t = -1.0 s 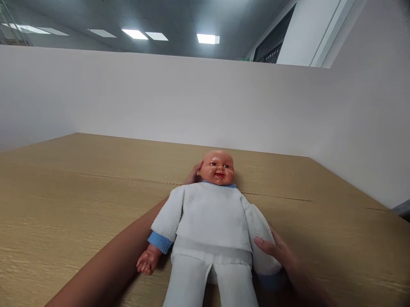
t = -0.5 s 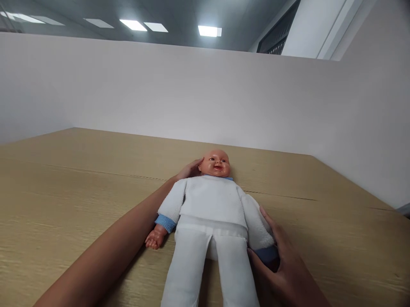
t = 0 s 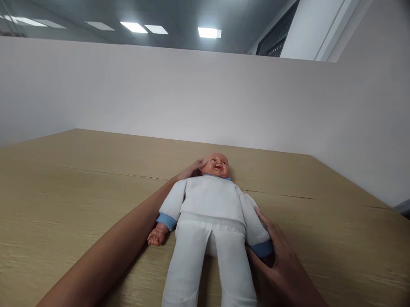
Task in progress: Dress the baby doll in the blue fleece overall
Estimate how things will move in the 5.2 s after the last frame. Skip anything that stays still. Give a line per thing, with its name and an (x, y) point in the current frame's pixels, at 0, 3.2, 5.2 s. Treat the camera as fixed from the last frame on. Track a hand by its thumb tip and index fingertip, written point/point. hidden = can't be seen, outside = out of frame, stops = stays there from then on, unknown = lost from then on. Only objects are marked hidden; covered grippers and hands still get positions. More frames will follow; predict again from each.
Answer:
baby doll: (211, 215) (200, 261) (200, 261)

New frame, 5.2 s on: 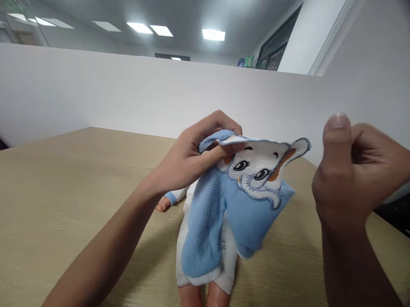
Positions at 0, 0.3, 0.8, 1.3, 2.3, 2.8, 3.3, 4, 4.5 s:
blue fleece overall: (234, 196) (223, 206) (232, 221) (244, 215) (245, 208) (248, 203) (240, 272) outside (208, 303)
left hand: (247, 145)/(240, 144) (244, 153)/(240, 146) (242, 175)/(240, 170) (224, 171)/(234, 154) (213, 212)/(219, 196) (225, 196)/(227, 186) outside/(234, 255) (203, 305)/(199, 283) (189, 285)/(186, 278)

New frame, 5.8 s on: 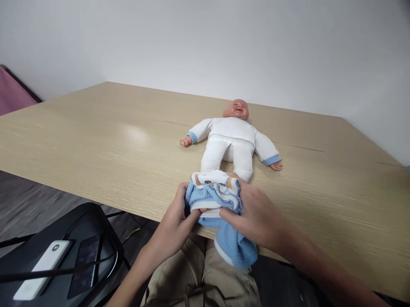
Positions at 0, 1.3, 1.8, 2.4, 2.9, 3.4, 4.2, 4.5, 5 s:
blue fleece overall: (218, 209) (235, 195) (246, 191) (252, 194) (249, 191) (249, 189) (251, 185) (248, 186) (251, 206)
left hand: (202, 204)/(200, 188) (243, 171)/(238, 162) (253, 173)/(252, 170) (243, 184)/(250, 184) (245, 179)/(252, 180) (239, 188)/(250, 181) (235, 189)/(254, 178) (239, 194)/(275, 174) (250, 199)/(253, 193)
right hand: (223, 205)/(218, 185) (252, 182)/(237, 167) (272, 199)/(250, 188) (274, 191)/(249, 178) (290, 212)/(255, 198) (268, 172)/(250, 178) (293, 199)/(251, 183) (259, 185)/(250, 169) (251, 214)/(257, 197)

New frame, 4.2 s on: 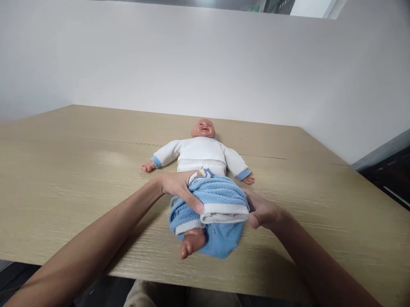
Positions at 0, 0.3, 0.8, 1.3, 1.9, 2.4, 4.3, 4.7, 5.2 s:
baby doll: (202, 167) (202, 167) (202, 167) (202, 167) (202, 167) (202, 167) (199, 161) (198, 164) (196, 160)
blue fleece overall: (213, 209) (210, 211) (215, 233) (214, 240) (213, 224) (208, 219) (200, 181) (200, 186) (197, 178)
left hand: (195, 216)/(219, 198) (196, 223)/(235, 193) (212, 225)/(215, 217) (204, 237)/(210, 211) (203, 231)/(214, 205) (184, 213)/(184, 195) (188, 156)/(184, 154) (180, 159)/(185, 167) (191, 145)/(188, 150)
right hand: (247, 223)/(215, 206) (220, 207)/(215, 189) (215, 244)/(225, 219) (232, 241)/(231, 234) (229, 228)/(231, 206) (235, 223)/(233, 208) unknown

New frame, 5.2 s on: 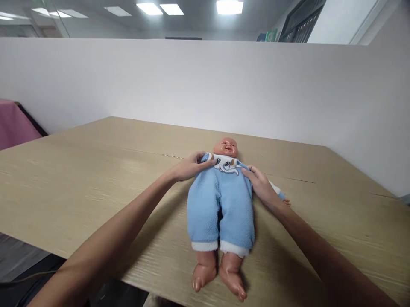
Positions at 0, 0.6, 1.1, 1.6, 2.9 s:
left hand: (218, 164)/(212, 167) (203, 173)/(204, 175) (205, 165)/(208, 168) (202, 168)/(203, 169) (200, 164)/(208, 169)
right hand: (241, 170)/(242, 177) (247, 182)/(238, 178) (253, 176)/(249, 173) (251, 182)/(245, 177) (252, 180)/(240, 178)

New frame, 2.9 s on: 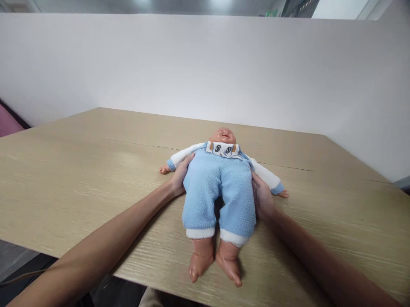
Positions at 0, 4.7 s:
right hand: (250, 168)/(237, 167) (220, 148)/(221, 145)

